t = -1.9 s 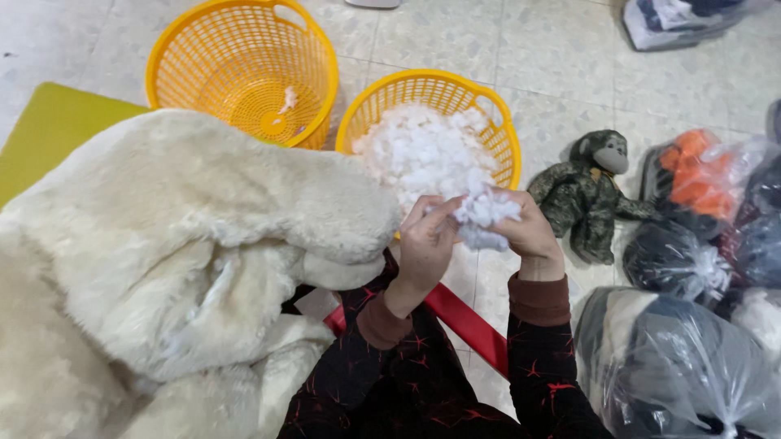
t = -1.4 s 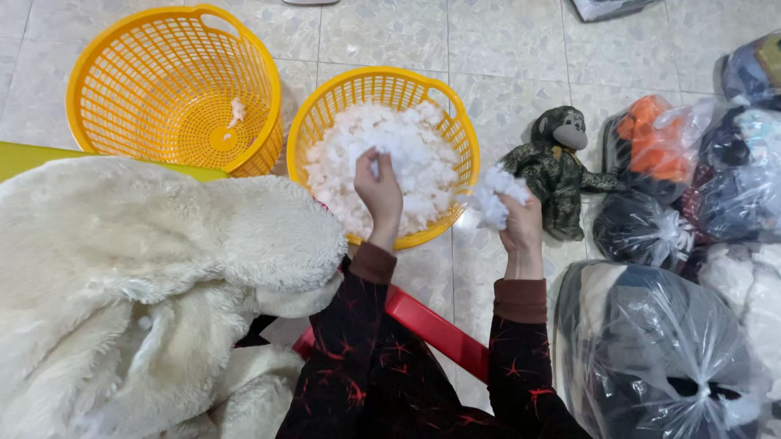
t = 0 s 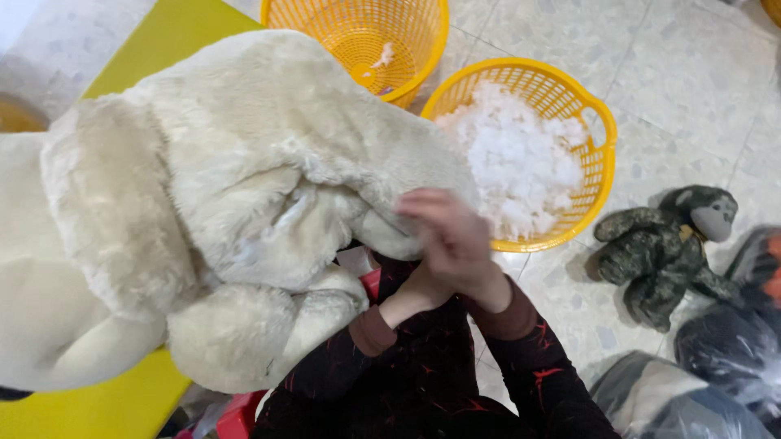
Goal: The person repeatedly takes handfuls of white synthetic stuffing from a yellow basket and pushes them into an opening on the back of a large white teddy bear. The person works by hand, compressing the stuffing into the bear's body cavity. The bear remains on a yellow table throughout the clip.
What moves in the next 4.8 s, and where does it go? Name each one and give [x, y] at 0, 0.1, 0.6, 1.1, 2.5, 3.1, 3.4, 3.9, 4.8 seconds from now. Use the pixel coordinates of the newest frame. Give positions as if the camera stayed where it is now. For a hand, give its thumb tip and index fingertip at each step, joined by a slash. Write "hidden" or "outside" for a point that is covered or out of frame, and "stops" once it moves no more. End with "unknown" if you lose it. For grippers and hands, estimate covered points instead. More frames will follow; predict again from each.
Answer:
large white teddy bear: [189, 201] [189, 201] [210, 212] [214, 208] [197, 188] stops
handful of white stuffing: hidden hidden hidden hidden [547, 181] [533, 195] [512, 207] [515, 216] [522, 215]
left hand: [458, 272]/[461, 254] [439, 288]/[441, 273] [260, 248]/[247, 234] [245, 226]/[234, 193] [585, 217]/[584, 188] [531, 203]/[520, 186] [511, 211]/[503, 203] [511, 220]/[512, 214] [521, 214]/[522, 208]
right hand: [429, 225]/[409, 212] [335, 234]/[311, 222] [282, 244]/[275, 246] [275, 212]/[289, 212] [574, 216]/[573, 197] [554, 189]/[555, 169] [633, 161]/[636, 169] [571, 195]/[589, 163] [544, 186]/[544, 184]

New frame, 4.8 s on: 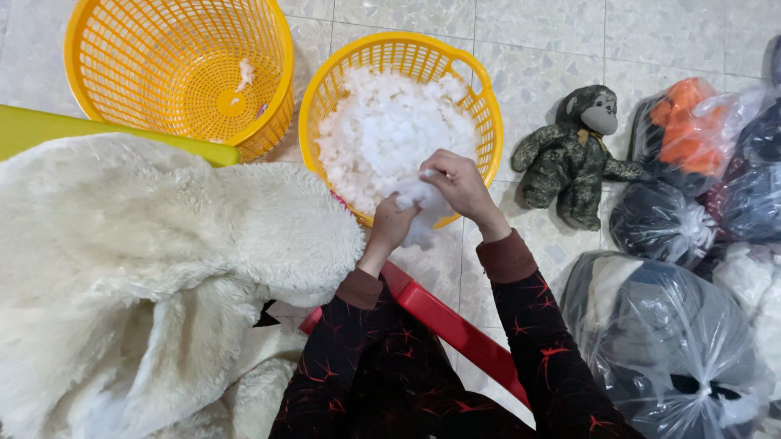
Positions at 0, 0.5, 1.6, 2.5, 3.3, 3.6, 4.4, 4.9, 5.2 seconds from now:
handful of white stuffing: [419, 207] [406, 206] [435, 203] [447, 191] [459, 195] [468, 188] [467, 190] [446, 128] [443, 164]
left hand: [420, 204]/[420, 196] [401, 204]/[397, 197] [417, 186]/[433, 183] [429, 170]/[423, 166] [448, 177]/[442, 170] [399, 140]/[399, 140] [409, 90]/[410, 59] [422, 82]/[424, 77] [420, 113]/[394, 105]
right hand: [425, 176]/[424, 175] [418, 163]/[419, 129] [434, 206]/[435, 188] [457, 195]/[460, 185] [464, 196]/[460, 175] [478, 184]/[481, 174] [477, 183]/[472, 177] [428, 140]/[433, 135] [449, 155]/[448, 154]

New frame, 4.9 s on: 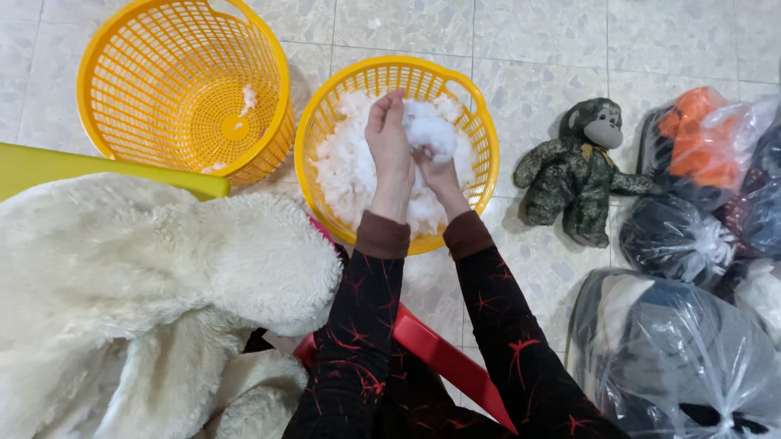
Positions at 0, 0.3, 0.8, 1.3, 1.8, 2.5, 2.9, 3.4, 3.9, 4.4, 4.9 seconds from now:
large white teddy bear: [49, 348] [49, 348] [49, 348] [49, 348] [49, 348] [49, 348] [49, 348] [49, 348] [49, 348] [52, 375] [96, 334]
handful of white stuffing: [431, 137] [427, 175] [451, 208] [430, 194] [388, 189] [382, 188] [388, 178] [379, 149] hidden hidden hidden
left hand: [396, 96]/[399, 90] [398, 126]/[372, 119] [440, 205]/[447, 194] [431, 208]/[417, 181] [397, 196]/[392, 181] [385, 184]/[388, 172] [392, 191]/[392, 178] [375, 158]/[360, 146] [417, 221]/[366, 172] outside outside
right hand: [412, 150]/[417, 144] [433, 167]/[432, 164] [457, 205]/[454, 194] [455, 194]/[446, 178] [394, 183]/[385, 170] [388, 183]/[374, 160] [425, 103]/[434, 81] [417, 142]/[417, 134] [366, 164]/[388, 97] [54, 432]/[10, 410] [82, 370]/[110, 358]

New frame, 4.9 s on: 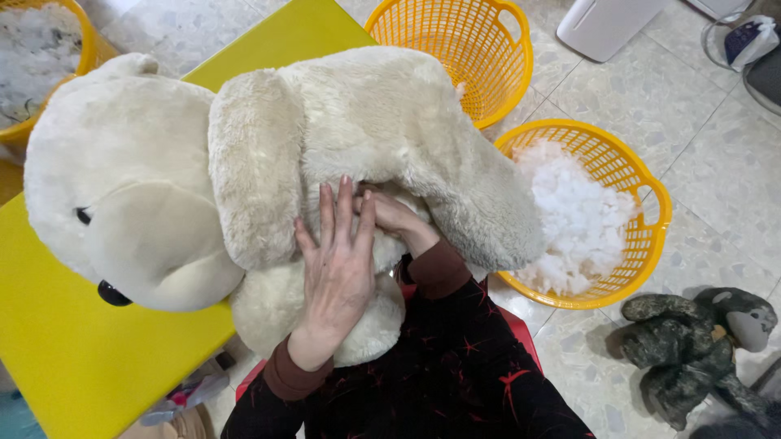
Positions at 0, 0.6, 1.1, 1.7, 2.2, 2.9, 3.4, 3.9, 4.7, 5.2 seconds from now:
large white teddy bear: [293, 183] [295, 183] [292, 186] [289, 188] [280, 158] stops
handful of white stuffing: hidden hidden [368, 223] [532, 200] [635, 286] [577, 258] [583, 258] [582, 258] [590, 257] [559, 260]
left hand: [360, 248]/[365, 192] [383, 256]/[363, 184] [385, 261]/[353, 177] [437, 287]/[410, 222] [648, 278]/[651, 261] [570, 246]/[573, 245] [577, 259]/[579, 243] [584, 257]/[579, 249] [590, 259]/[588, 240] [555, 249]/[558, 245]
right hand: [341, 201]/[342, 207] [350, 234]/[349, 222] [378, 218]/[380, 212] [542, 196]/[528, 169] [652, 309]/[671, 279] [751, 258]/[758, 253] [615, 267]/[615, 265] [661, 255]/[699, 241] [607, 271]/[619, 255] [646, 260]/[669, 247]

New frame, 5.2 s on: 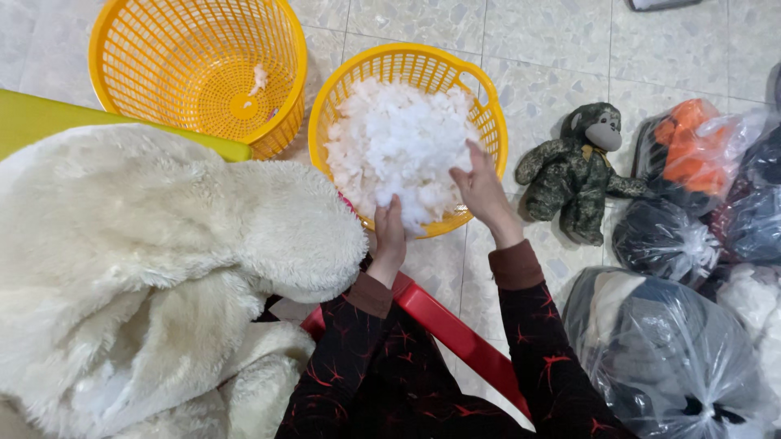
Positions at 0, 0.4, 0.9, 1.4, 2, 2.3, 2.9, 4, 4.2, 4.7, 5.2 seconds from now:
large white teddy bear: [61, 307] [61, 307] [61, 307] [61, 307] [61, 307] [61, 307] [61, 307] [82, 338] [103, 317] [96, 326] [77, 348]
handful of white stuffing: [404, 205] [395, 203] [432, 204] [480, 173] [485, 189] [516, 158] hidden hidden hidden hidden hidden
handful of white stuffing: hidden hidden hidden hidden hidden hidden hidden hidden [152, 306] [147, 327] [212, 282]
left hand: [393, 199]/[396, 191] [390, 203]/[395, 198] [412, 192]/[424, 185] [464, 135]/[452, 127] [468, 182]/[446, 158] [411, 193]/[402, 183] [199, 315]/[188, 311] [83, 391]/[48, 357] [114, 384]/[41, 345] [119, 388]/[41, 348] [109, 412]/[39, 396]
right hand: [451, 170]/[460, 146] [467, 169]/[464, 166] [432, 198]/[439, 182] [475, 187]/[492, 149] [479, 193]/[487, 167] [524, 153]/[530, 143] [414, 170]/[445, 127] [137, 309]/[105, 287] [126, 291]/[89, 274] [197, 304]/[171, 310] [250, 260]/[248, 253]

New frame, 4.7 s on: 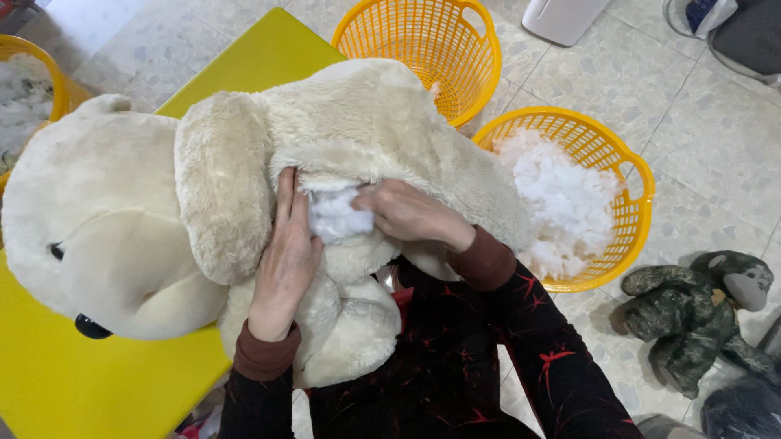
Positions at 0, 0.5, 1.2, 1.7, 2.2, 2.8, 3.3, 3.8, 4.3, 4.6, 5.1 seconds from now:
large white teddy bear: [269, 201] [258, 207] [265, 171] stops
handful of white stuffing: [340, 212] [413, 202] [709, 271] [663, 259] [684, 262] [674, 266] [670, 256] [654, 264] [599, 229] [591, 226] [551, 218]
left hand: [314, 240]/[300, 183] [321, 248]/[301, 209] [612, 226]/[620, 207] [613, 250]/[613, 243] [610, 213]/[600, 182] [625, 196]/[626, 191] [635, 269]/[636, 236] [604, 213]/[585, 181] [593, 228]/[587, 220] [572, 211]/[568, 199] [544, 207]/[550, 200]
right hand: [380, 215]/[359, 210] [449, 200]/[450, 195] [720, 291]/[731, 271] [662, 270]/[671, 260] [693, 280]/[706, 268] [674, 285]/[681, 271] [666, 280]/[668, 265] [665, 283]/[663, 266] [605, 247]/[635, 230] [638, 236]/[642, 229] [711, 201]/[701, 202]

